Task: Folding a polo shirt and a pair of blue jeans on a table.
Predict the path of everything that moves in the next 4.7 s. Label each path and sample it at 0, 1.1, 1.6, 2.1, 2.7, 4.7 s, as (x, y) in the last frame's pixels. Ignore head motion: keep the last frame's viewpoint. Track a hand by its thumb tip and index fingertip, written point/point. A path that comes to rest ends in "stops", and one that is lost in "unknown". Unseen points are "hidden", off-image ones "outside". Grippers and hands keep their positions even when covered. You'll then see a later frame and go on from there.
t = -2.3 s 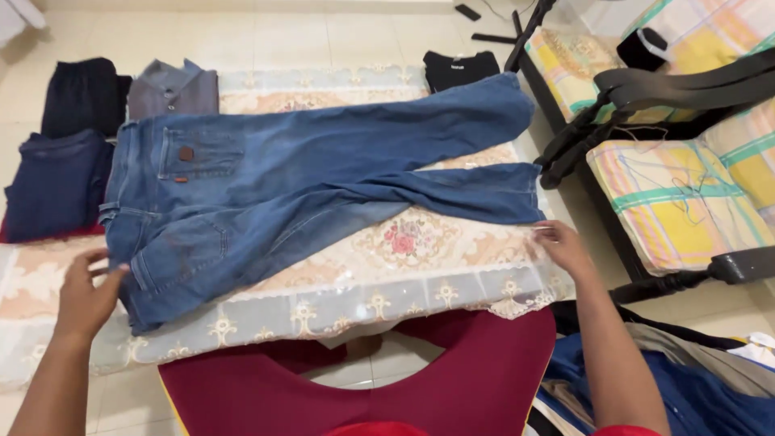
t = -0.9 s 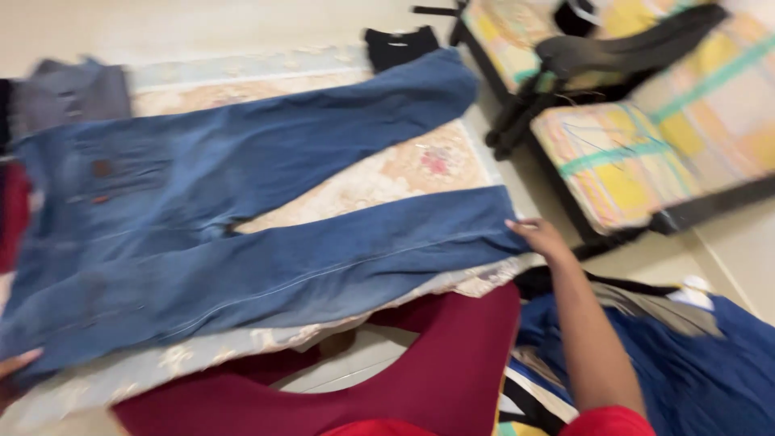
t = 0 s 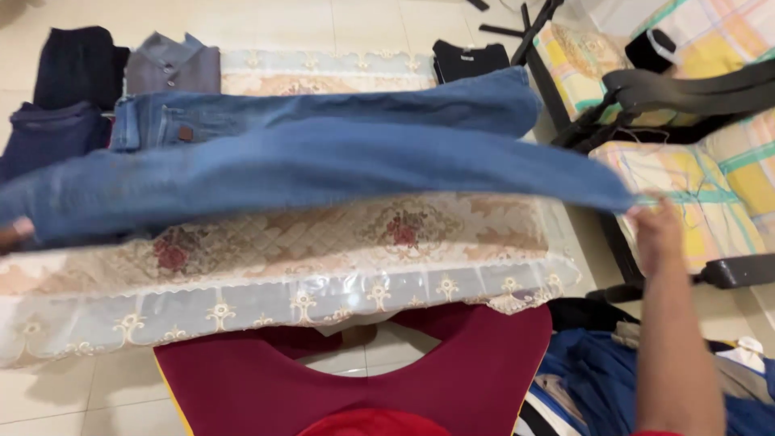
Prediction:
blue jeans: (309, 163) (313, 198) (318, 194) (334, 144) (306, 121) (321, 207)
left hand: (55, 252)/(56, 245) (97, 314)/(69, 277) (59, 290)/(66, 279) (77, 77)/(71, 74) (140, 96)/(130, 96) unknown
right hand: (632, 209)/(643, 193) (571, 290)/(574, 276) (597, 278)/(595, 273) unknown

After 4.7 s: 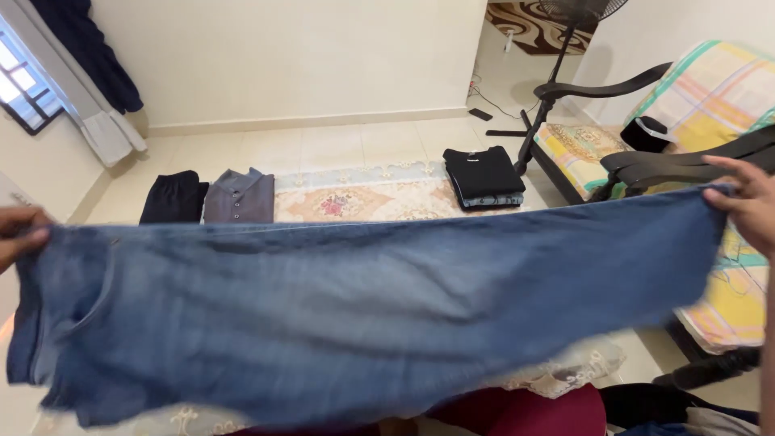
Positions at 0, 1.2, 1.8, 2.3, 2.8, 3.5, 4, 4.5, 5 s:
blue jeans: (351, 309) (359, 334) (348, 315) (348, 315) (348, 315) (331, 311) (299, 323) (290, 327) (303, 322)
right hand: (705, 193)/(708, 175) (617, 343)/(602, 330) (378, 352)/(363, 326) (340, 298)/(331, 279) (316, 334)/(305, 309) (316, 333)/(303, 309) (209, 374)/(207, 336) (223, 320)/(232, 319) (246, 249)/(246, 244)

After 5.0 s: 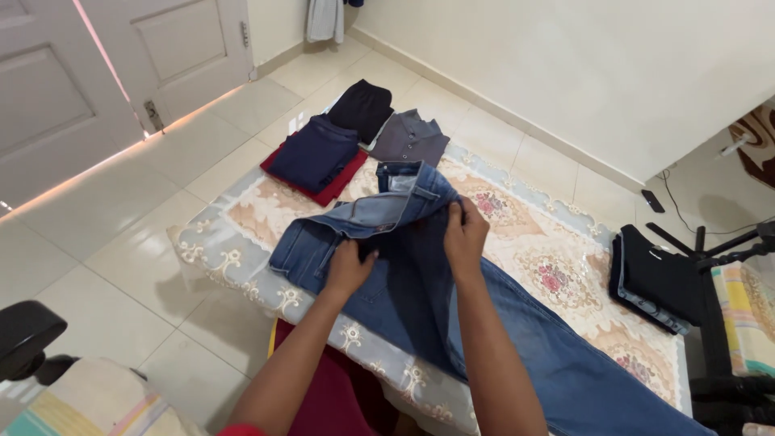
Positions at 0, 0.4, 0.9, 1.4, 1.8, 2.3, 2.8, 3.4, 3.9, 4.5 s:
blue jeans: (496, 315) (467, 310) (452, 304) (441, 303) (444, 308) (442, 315) (467, 300) (464, 301) (479, 307) (472, 298)
left hand: (369, 249)/(361, 240) (319, 235)/(323, 237) (312, 240)/(321, 242) (307, 232)/(321, 232) (313, 233)/(326, 236) (322, 234)/(329, 242) (368, 240)/(367, 257) (371, 239)/(372, 242) (368, 229)/(373, 248) (321, 242)/(313, 236)
right hand: (453, 204)/(452, 199) (388, 321)/(378, 316) (348, 228)/(351, 225) (307, 252)/(311, 245) (333, 230)/(340, 231) (327, 241)/(326, 237) (360, 199)/(359, 199) (370, 217)/(365, 199) (374, 234)/(368, 220) (393, 202)/(388, 199)

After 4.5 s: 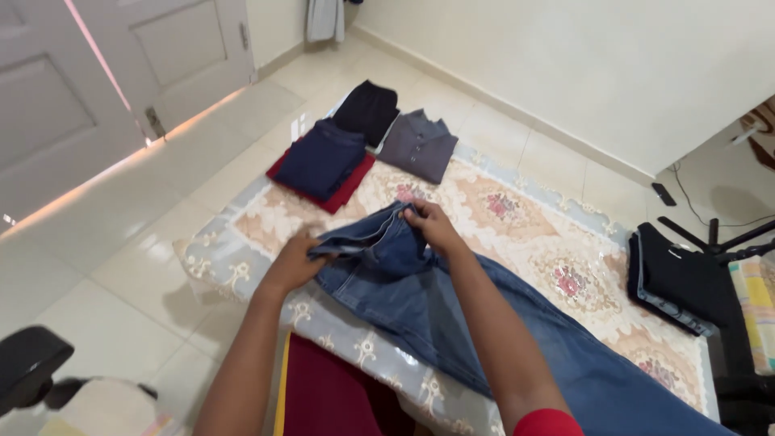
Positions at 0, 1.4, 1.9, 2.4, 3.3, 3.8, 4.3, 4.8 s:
blue jeans: (496, 321) outside (504, 369) (547, 403) (583, 384) (541, 373) (608, 405) (608, 405)
left hand: (335, 255)/(326, 249) (461, 354)/(501, 309) unknown
right hand: (406, 210)/(401, 207) (476, 253)/(466, 241) outside outside outside outside outside (566, 434)/(575, 406)

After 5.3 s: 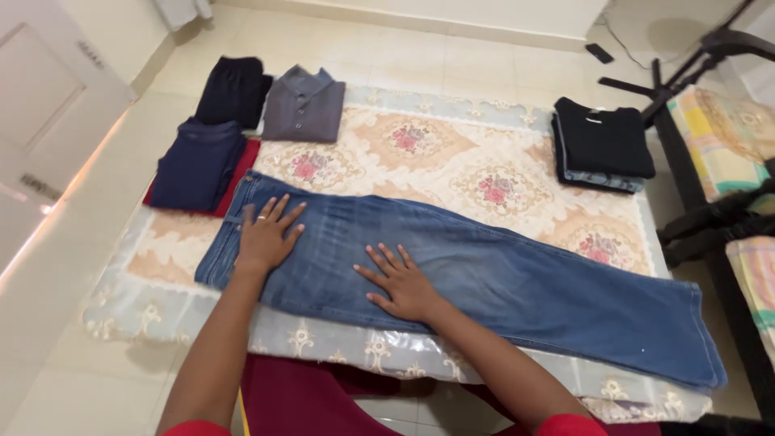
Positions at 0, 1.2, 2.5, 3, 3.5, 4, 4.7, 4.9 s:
blue jeans: (448, 272) (395, 266) (390, 258) (389, 269) (391, 269) (390, 267) stops
left hand: (305, 230)/(309, 205) (378, 318)/(381, 280) stops
right hand: (369, 296)/(358, 266) (658, 338)/(691, 350) (667, 353)/(671, 375) (657, 342)/(677, 349) (682, 348)/(677, 341) (701, 318)/(676, 318) (663, 333)/(655, 324) (669, 324)/(662, 321)

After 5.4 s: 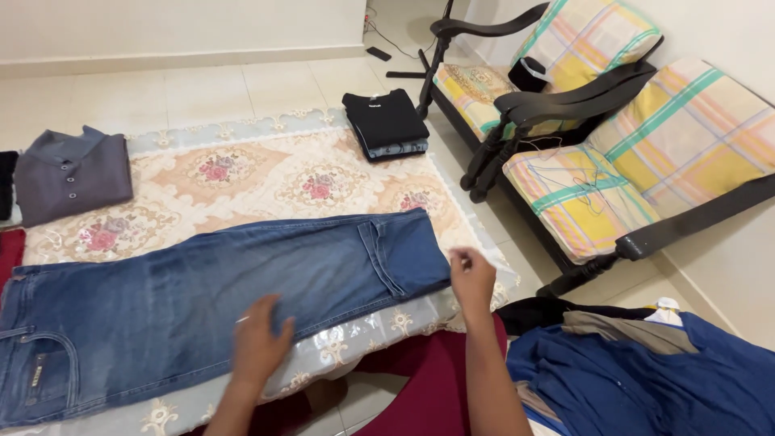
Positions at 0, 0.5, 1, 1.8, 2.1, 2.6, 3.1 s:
blue jeans: (230, 297) (242, 290) (247, 284) (223, 299) (234, 299) (253, 274) (299, 277)
left hand: (291, 321)/(276, 297) (405, 231)/(390, 199) (427, 212)/(436, 181) (378, 274)/(365, 226) (385, 272)/(369, 227) (388, 221)/(383, 159) (368, 225)/(357, 151)
right hand: (455, 254)/(454, 249) (443, 285)/(455, 269) (383, 276)/(379, 247) (384, 268)/(390, 244) (392, 268)/(400, 248) (368, 252)/(374, 242) (396, 244)/(397, 221)

